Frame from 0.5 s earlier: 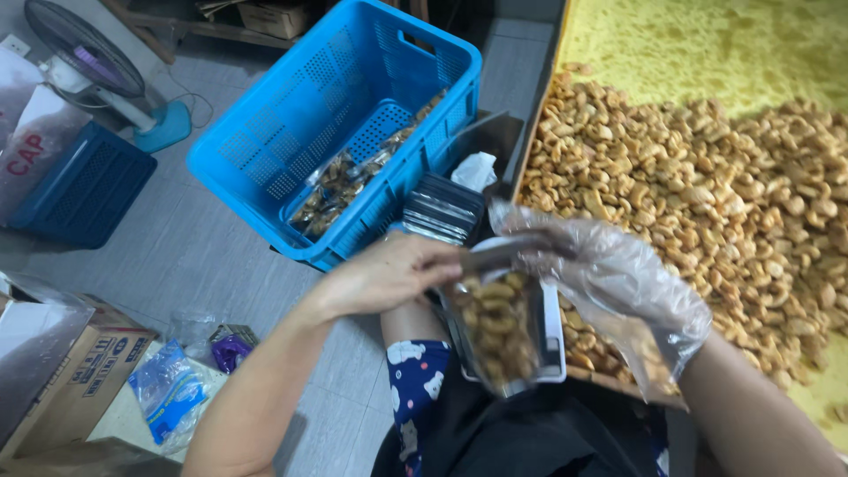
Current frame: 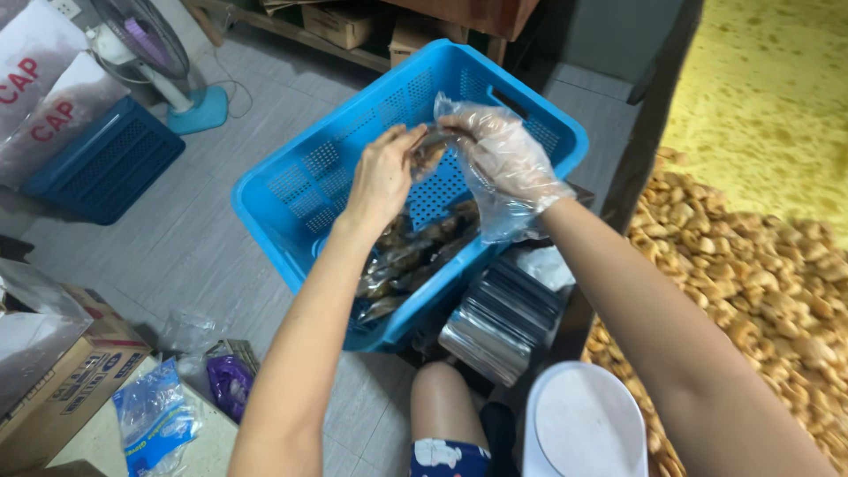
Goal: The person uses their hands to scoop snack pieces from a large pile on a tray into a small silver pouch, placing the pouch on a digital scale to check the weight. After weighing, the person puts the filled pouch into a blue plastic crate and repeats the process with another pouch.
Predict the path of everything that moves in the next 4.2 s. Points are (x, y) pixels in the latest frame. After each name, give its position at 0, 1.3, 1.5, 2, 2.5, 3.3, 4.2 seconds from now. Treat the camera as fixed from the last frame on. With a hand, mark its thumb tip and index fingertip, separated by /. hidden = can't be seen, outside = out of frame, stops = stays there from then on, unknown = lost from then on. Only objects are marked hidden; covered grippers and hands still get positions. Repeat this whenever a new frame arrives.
snack-filled pouch: (427, 154) (432, 201) (437, 185) stops
empty silver pouch: hidden hidden hidden (465, 336) (463, 332) (767, 405) (788, 421)
left hand: (407, 149)/(422, 126) (416, 192)/(412, 193) (449, 240)/(445, 259) (457, 346)/(456, 329) (462, 321)/(463, 328) (780, 469)/(762, 454) outside/(819, 474)
right hand: (453, 137)/(443, 119) (513, 165)/(501, 139) (592, 210)/(587, 189) (806, 445)/(800, 421) outside outside/(773, 468) outside/(803, 476)

